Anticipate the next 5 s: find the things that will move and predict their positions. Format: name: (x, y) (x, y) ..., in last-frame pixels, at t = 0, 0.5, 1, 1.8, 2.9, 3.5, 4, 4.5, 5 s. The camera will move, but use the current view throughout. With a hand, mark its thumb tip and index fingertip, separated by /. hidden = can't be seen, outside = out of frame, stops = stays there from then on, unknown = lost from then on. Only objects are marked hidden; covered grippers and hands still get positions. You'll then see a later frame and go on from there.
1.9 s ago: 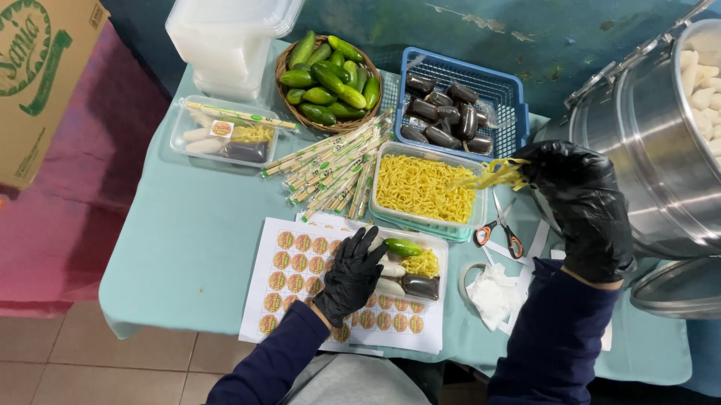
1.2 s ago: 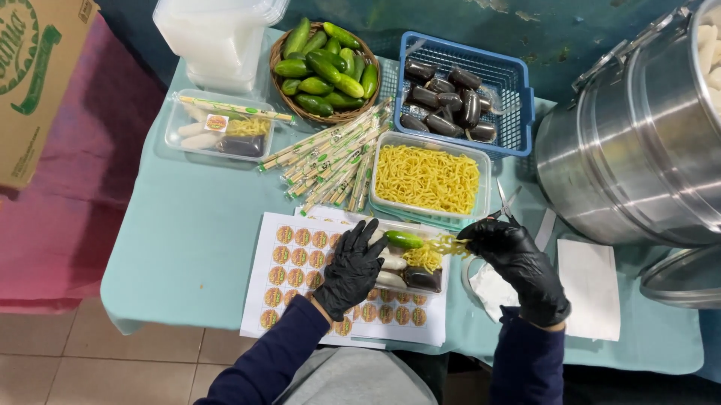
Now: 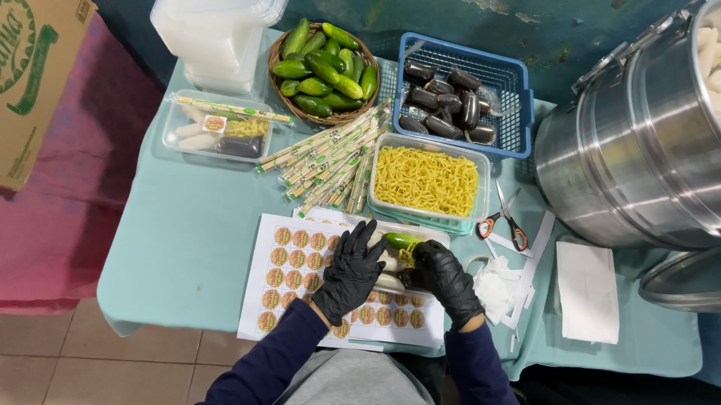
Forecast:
handful of yellow noodles: (408, 258) (416, 258) (422, 259) hidden (428, 250) stops
left hand: (394, 259)/(386, 232) (415, 265)/(408, 230) (399, 265)/(413, 260) (395, 266)/(386, 238) (281, 278)/(273, 254) (282, 279)/(274, 254) (280, 281)/(273, 258) (396, 250)/(406, 224) (370, 235)/(362, 221)
right hand: (407, 261)/(410, 240) (426, 245)/(420, 240) (433, 273)/(425, 265) (398, 269)/(401, 254) (448, 292)/(462, 273) (451, 290)/(461, 271) (458, 289)/(471, 271) (419, 243)/(419, 231) (441, 243)/(445, 237)

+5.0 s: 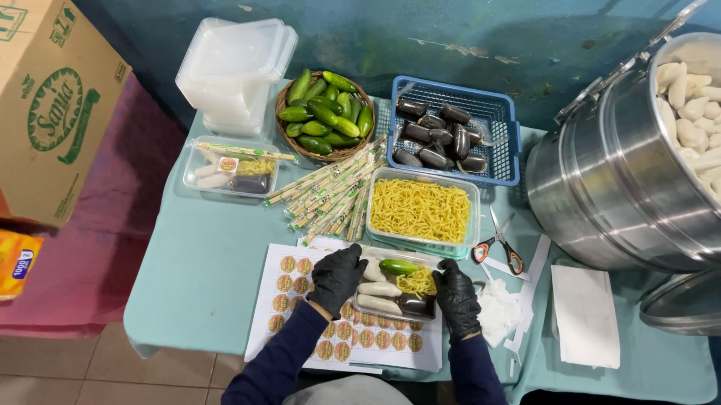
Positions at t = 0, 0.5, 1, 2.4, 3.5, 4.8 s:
left hand: (366, 263)/(359, 250) (373, 247)/(364, 231) (394, 267)/(396, 249) (392, 276)/(388, 249) (394, 278)/(388, 249) (387, 275)/(393, 257)
right hand: (434, 270)/(439, 264) (436, 254)/(440, 248) (414, 273)/(418, 252) (401, 285)/(407, 268) (418, 267)/(417, 257) (409, 288)/(414, 267)

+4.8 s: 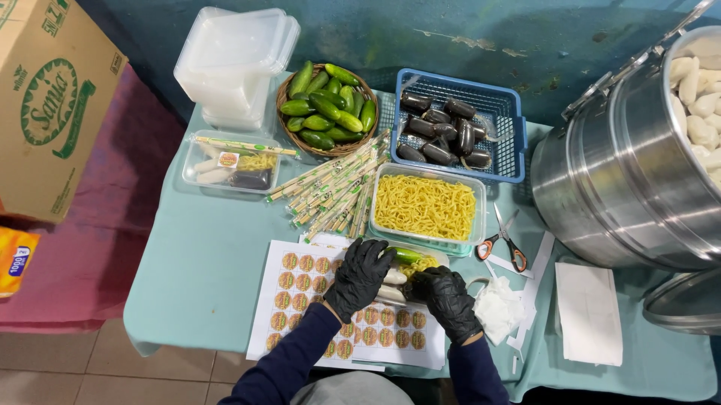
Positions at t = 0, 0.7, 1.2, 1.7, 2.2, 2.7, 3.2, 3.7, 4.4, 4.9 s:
left hand: (390, 271)/(396, 253) (418, 282)/(421, 258) (427, 287)/(422, 250) (422, 290)/(424, 259) (388, 268)/(386, 250) (375, 263)/(372, 241) (384, 262)/(377, 237) (386, 262)/(374, 242) (373, 260)/(371, 252) (373, 260)/(370, 249)
right hand: (412, 284)/(417, 264) (436, 278)/(435, 271) (429, 278)/(416, 253) (423, 273)/(423, 268) (436, 282)/(426, 273) (422, 272)/(425, 255) (402, 263)/(401, 245) (399, 262)/(399, 245) (436, 270)/(437, 258) (437, 293)/(422, 278)

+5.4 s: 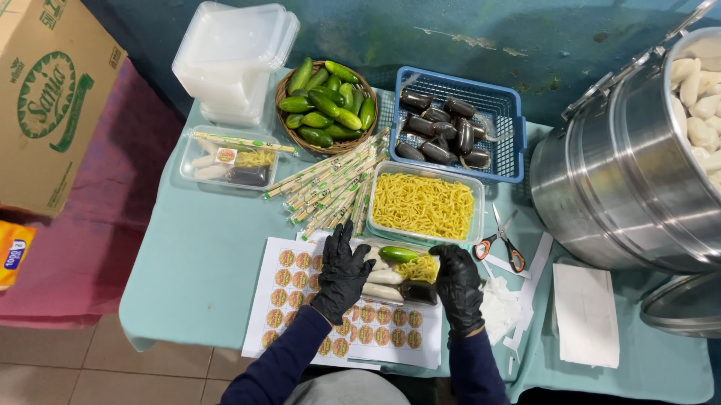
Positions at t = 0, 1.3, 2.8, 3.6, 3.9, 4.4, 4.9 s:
left hand: (383, 255)/(364, 230) (375, 259)/(371, 247) stops
right hand: (438, 253)/(430, 250) (443, 169)/(446, 151) (407, 279)/(413, 265) (420, 280)/(416, 276) (432, 280)/(421, 267) (440, 265)/(444, 254) (429, 285)/(418, 278)

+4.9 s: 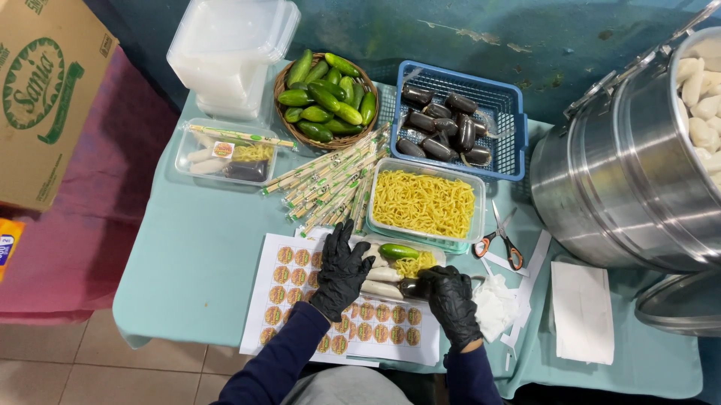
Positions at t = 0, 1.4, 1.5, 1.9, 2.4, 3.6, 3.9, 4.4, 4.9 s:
right hand: (428, 282)/(417, 274) (427, 264)/(435, 245) (428, 266)/(418, 251) (403, 269)/(408, 252) (410, 269)/(412, 254) (435, 278)/(419, 270) (414, 283)/(417, 268) (441, 286)/(421, 277) (440, 264)/(427, 249)

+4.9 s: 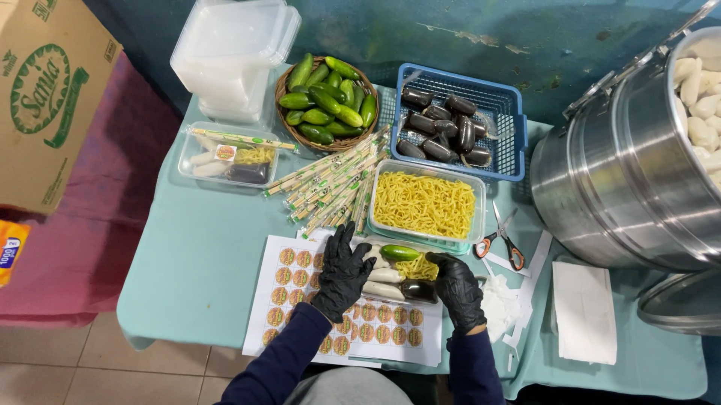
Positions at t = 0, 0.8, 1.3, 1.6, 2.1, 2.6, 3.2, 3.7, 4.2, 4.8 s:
right hand: (441, 264)/(428, 249) (432, 284)/(433, 270) (423, 288)/(426, 268) (418, 284)/(413, 267) (416, 275)/(409, 260) (429, 273)/(423, 256) (412, 287)/(419, 267) (431, 283)/(424, 273) (410, 282)/(409, 257) (433, 267)/(415, 253)

